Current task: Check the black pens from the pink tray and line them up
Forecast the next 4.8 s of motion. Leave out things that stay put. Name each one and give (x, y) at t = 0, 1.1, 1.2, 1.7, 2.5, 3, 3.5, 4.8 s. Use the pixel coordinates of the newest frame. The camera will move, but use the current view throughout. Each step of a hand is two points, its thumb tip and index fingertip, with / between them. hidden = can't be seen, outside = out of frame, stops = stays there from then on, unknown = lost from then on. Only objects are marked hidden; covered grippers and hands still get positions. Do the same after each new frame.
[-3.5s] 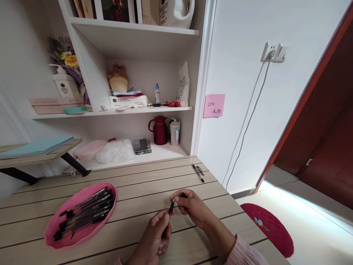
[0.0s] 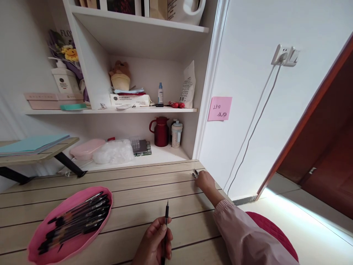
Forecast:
black pen: (165, 231) (165, 232) (165, 232) (166, 232) (166, 233) (166, 233) (166, 231) (162, 224)
left hand: (167, 224)/(170, 222) (167, 226)/(171, 223) (167, 225)/(171, 222) (167, 225)/(171, 222) (167, 226)/(171, 223) (167, 225)/(171, 223) (167, 225)/(171, 222) (163, 221)/(165, 217)
right hand: (200, 179)/(199, 178) (198, 178)/(198, 177) (198, 178)/(198, 177) (205, 182)/(202, 183) (201, 182)/(198, 179) (203, 175)/(203, 177) (196, 179)/(199, 179) (172, 251)/(169, 246)

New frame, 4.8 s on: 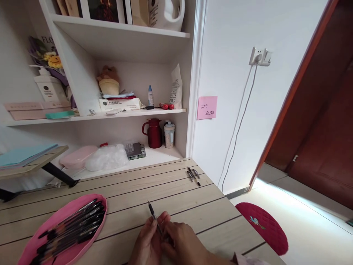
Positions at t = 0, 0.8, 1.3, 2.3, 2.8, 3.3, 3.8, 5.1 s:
black pen: (157, 223) (187, 177) (188, 177) (190, 179) (189, 177) (189, 178) stops
black pen: hidden hidden hidden hidden hidden hidden (125, 216) (165, 230)
black and clear pen cap: hidden hidden hidden hidden hidden hidden (132, 192) (167, 212)
right hand: (167, 249)/(165, 244) (193, 186)/(191, 185) (192, 185)/(191, 184) (183, 206)/(184, 208) (194, 188)/(195, 187) (193, 188)/(195, 187) (166, 201)/(165, 207) (166, 202)/(163, 210)

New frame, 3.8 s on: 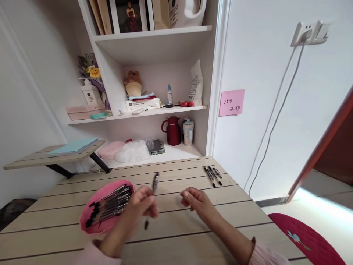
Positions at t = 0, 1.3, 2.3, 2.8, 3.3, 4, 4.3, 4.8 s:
black pen: (152, 199) (186, 217) (187, 222) (191, 223) (187, 226) (188, 221) stops
black and clear pen cap: (156, 180) (188, 200) (191, 196) (195, 194) (196, 189) (204, 164) (203, 166) (201, 169)
left hand: (155, 197)/(153, 198) (192, 217)/(193, 215) (192, 217)/(192, 209) (194, 218)/(190, 208) (191, 216)/(191, 209) (191, 215)/(194, 210) stops
right hand: (187, 192)/(185, 197) (187, 193)/(184, 200) (188, 192)/(184, 197) (190, 189)/(185, 192) (193, 188)/(191, 191) (204, 172)/(203, 168) (201, 172)/(201, 170) (205, 173)/(207, 173)

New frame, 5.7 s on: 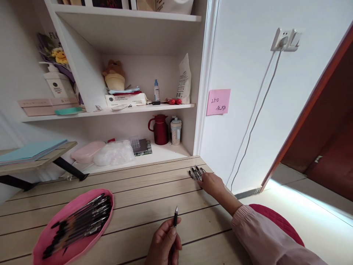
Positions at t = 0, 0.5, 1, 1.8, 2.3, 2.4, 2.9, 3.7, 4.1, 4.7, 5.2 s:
black pen: (174, 234) (174, 234) (174, 234) (171, 239) (171, 242) (171, 242) (171, 245) (171, 227) (168, 222) stops
left hand: (177, 228)/(181, 220) (178, 228)/(180, 220) (177, 227)/(181, 219) (175, 225)/(178, 222) (174, 224)/(176, 228) (175, 224)/(177, 228) (174, 225)/(176, 227) (176, 207)/(177, 210) (169, 206)/(173, 207) (171, 207)/(175, 208) (172, 207)/(176, 209)
right hand: (201, 182)/(203, 182) (202, 184)/(204, 183) (193, 175)/(196, 175) (170, 203)/(175, 212) (172, 207)/(174, 214) (173, 206)/(175, 214) (174, 206)/(173, 214) (174, 194)/(173, 198) (189, 177)/(187, 178) (200, 184)/(197, 186) (199, 184)/(198, 187)

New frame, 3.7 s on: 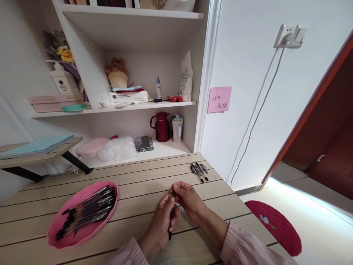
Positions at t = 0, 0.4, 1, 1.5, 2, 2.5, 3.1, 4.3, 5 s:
black pen: (172, 215) (168, 210) (168, 209) (167, 209) (167, 209) (167, 209) (167, 208) (191, 172) (190, 172)
left hand: (176, 197)/(177, 201) (169, 197)/(173, 199) (172, 198)/(175, 200) (173, 198)/(176, 200) (173, 198)/(177, 200) (173, 198)/(177, 200) (172, 198)/(177, 200) (168, 196)/(169, 191) (171, 199)/(171, 193)
right hand: (174, 186)/(173, 190) (189, 171)/(187, 173) (200, 179)/(197, 180) (199, 179)/(198, 182) (193, 181)/(194, 181) (200, 178)/(201, 180) (198, 176)/(198, 176) (197, 180)/(196, 181) (197, 185)/(198, 186)

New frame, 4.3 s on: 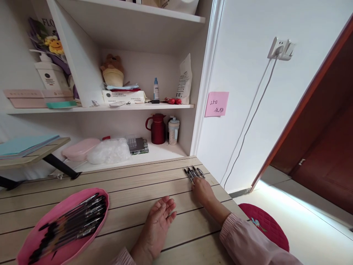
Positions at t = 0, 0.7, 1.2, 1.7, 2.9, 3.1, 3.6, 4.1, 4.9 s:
black pen: hidden hidden hidden hidden (146, 220) (148, 220) (155, 228) (157, 244) (155, 243)
black and clear pen cap: hidden hidden hidden hidden (156, 209) (159, 209) (165, 213) (184, 192) (186, 173)
right hand: (195, 185)/(194, 186) (195, 191)/(195, 192) (180, 236)/(179, 236) (179, 231)/(179, 232) (195, 185)/(195, 186) (187, 186)/(190, 189) (160, 212)/(165, 221) (182, 191)/(179, 195) (189, 181)/(190, 179)

